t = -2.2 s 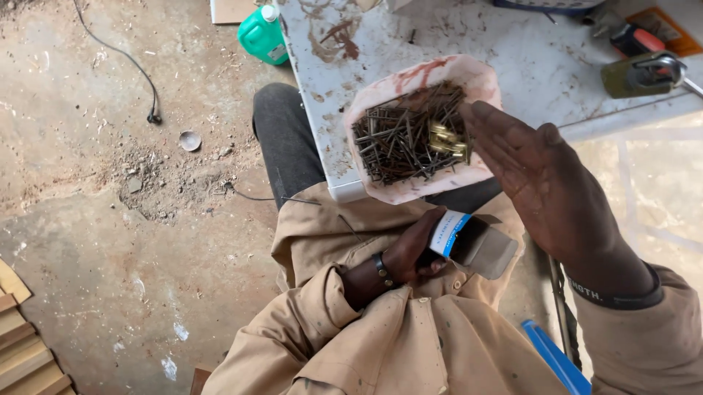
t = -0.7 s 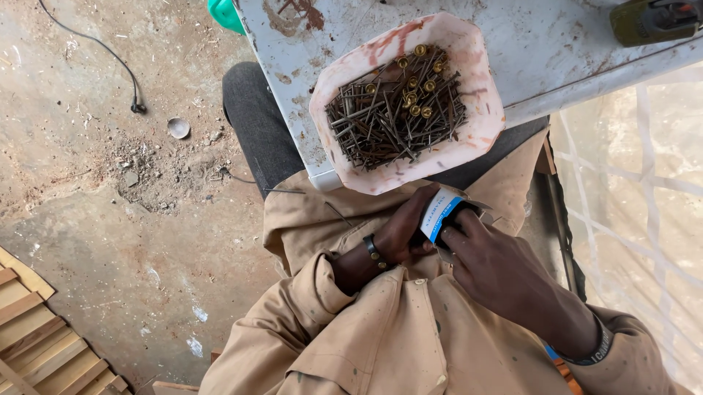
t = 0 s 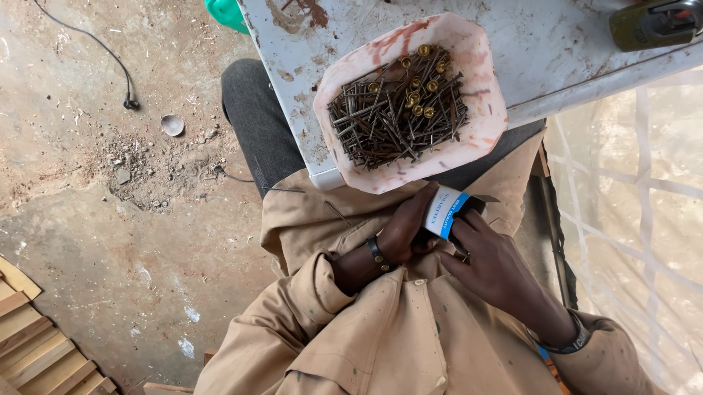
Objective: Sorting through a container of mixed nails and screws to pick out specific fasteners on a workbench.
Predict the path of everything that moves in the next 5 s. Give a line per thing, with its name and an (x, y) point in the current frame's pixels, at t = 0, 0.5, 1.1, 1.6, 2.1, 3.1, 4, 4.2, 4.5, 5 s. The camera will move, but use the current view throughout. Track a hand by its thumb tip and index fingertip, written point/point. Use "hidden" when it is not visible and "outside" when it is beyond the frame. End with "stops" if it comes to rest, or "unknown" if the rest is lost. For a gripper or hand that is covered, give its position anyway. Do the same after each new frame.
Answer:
small bunch of brass screws: hidden hidden hidden (466, 250) (486, 246) hidden (484, 247) (486, 243) (497, 241) hidden
right hand: (435, 253)/(451, 242) (452, 263)/(451, 238) (455, 259)/(449, 244) (458, 262)/(454, 243) (467, 260)/(465, 253) (457, 241)/(462, 240) (492, 256)/(492, 248) (489, 252)/(489, 236) (467, 240)/(462, 236) (469, 251)/(463, 252)

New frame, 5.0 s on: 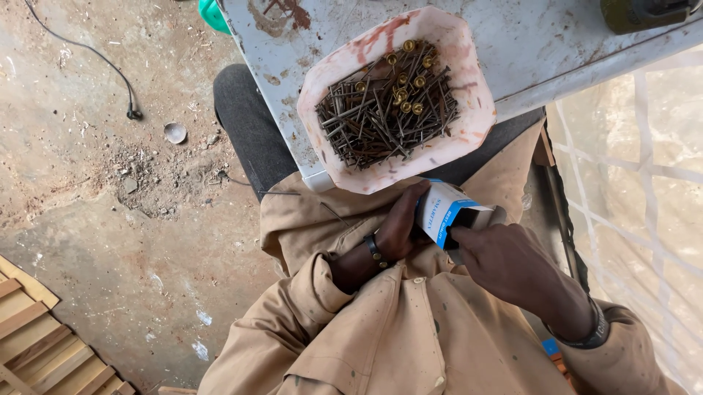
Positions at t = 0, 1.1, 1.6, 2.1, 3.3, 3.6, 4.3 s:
left hand: (438, 169)/(448, 195) (439, 172)/(446, 197) (442, 167)/(450, 197) (442, 166)/(446, 196) (432, 176)/(438, 209) (431, 177)/(434, 200) (432, 182)/(449, 193)
right hand: (465, 246)/(460, 248) (466, 239)/(472, 247) (456, 231)/(473, 243) (461, 235)/(472, 252) (440, 92)/(411, 82) (422, 103)/(412, 112) (534, 175)/(519, 164)

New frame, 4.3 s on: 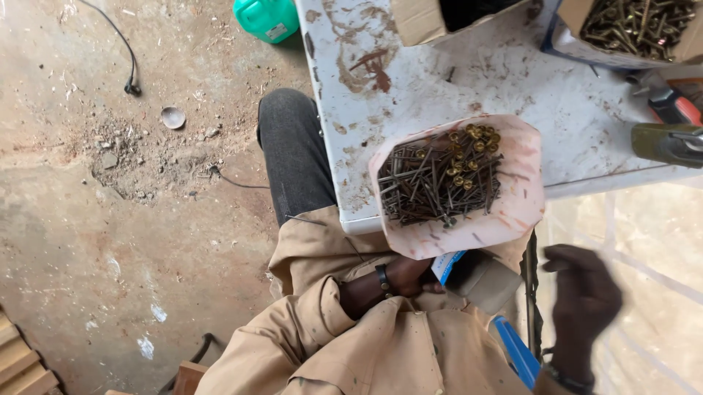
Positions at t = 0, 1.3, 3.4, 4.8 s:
small blue and white cardboard box: (472, 274) (633, 144) stops
left hand: (456, 240)/(467, 252) (497, 371)/(501, 381) (496, 366)/(489, 371) (461, 207)/(488, 191)
right hand: (563, 263)/(553, 251) (481, 295)/(477, 297) unknown

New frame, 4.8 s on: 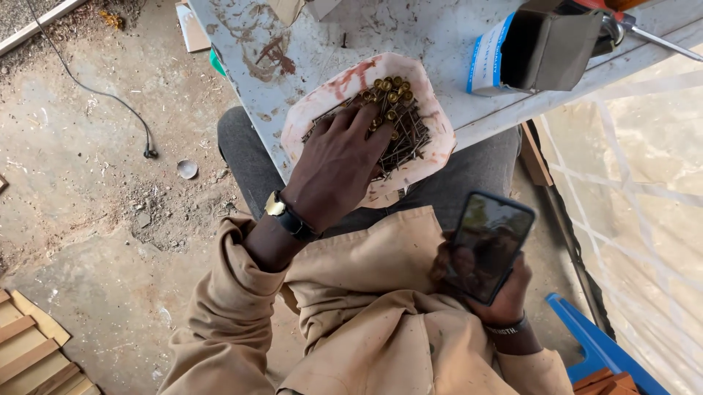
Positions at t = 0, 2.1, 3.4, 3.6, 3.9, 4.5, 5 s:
left hand: (367, 154)/(386, 133) (498, 295)/(481, 291) (342, 231)/(254, 168) (356, 212)/(275, 147) (351, 202)/(282, 144) (340, 207)/(282, 147) (336, 207)/(278, 147)
right hand: (523, 250)/(464, 233) (521, 331)/(509, 341) (344, 140)/(306, 115) (358, 152)/(345, 136) (371, 141)/(388, 144) (377, 101)/(369, 108) (360, 112)/(374, 111)

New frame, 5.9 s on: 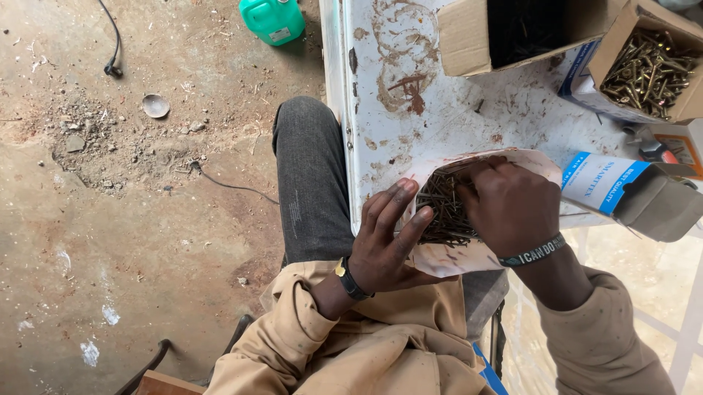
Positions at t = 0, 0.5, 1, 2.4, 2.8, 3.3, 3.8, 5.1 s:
right hand: (458, 186)/(471, 171) (461, 184)/(473, 173) (460, 179)/(458, 173) (455, 180)/(476, 185) (498, 209)/(511, 207) (468, 175)/(463, 178) (460, 179)/(475, 172) (447, 178)/(461, 171)

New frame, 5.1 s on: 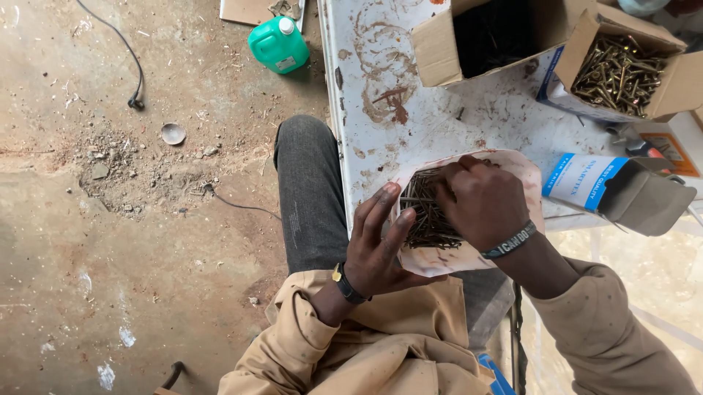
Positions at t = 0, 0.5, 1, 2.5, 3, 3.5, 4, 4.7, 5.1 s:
pink-white plastic tub of nails: (461, 213) (464, 213) (465, 211) (471, 215) (482, 218) (481, 233) (469, 224) (470, 232) (465, 230)
left hand: (448, 278)/(415, 212) (448, 278)/(415, 213) (450, 275)/(415, 211) (453, 277)/(417, 217) (412, 186)/(430, 160) (425, 268)/(420, 242) (463, 232)/(479, 228) (456, 227)/(472, 216) (433, 230)/(431, 228)
right hand: (434, 184)/(448, 177) (442, 190)/(442, 180) (434, 184)/(436, 176) (482, 215)/(480, 212) (521, 282)/(507, 296) (519, 233)/(533, 270) (539, 203)/(530, 228) (547, 214)/(533, 243) (531, 213)/(521, 237)

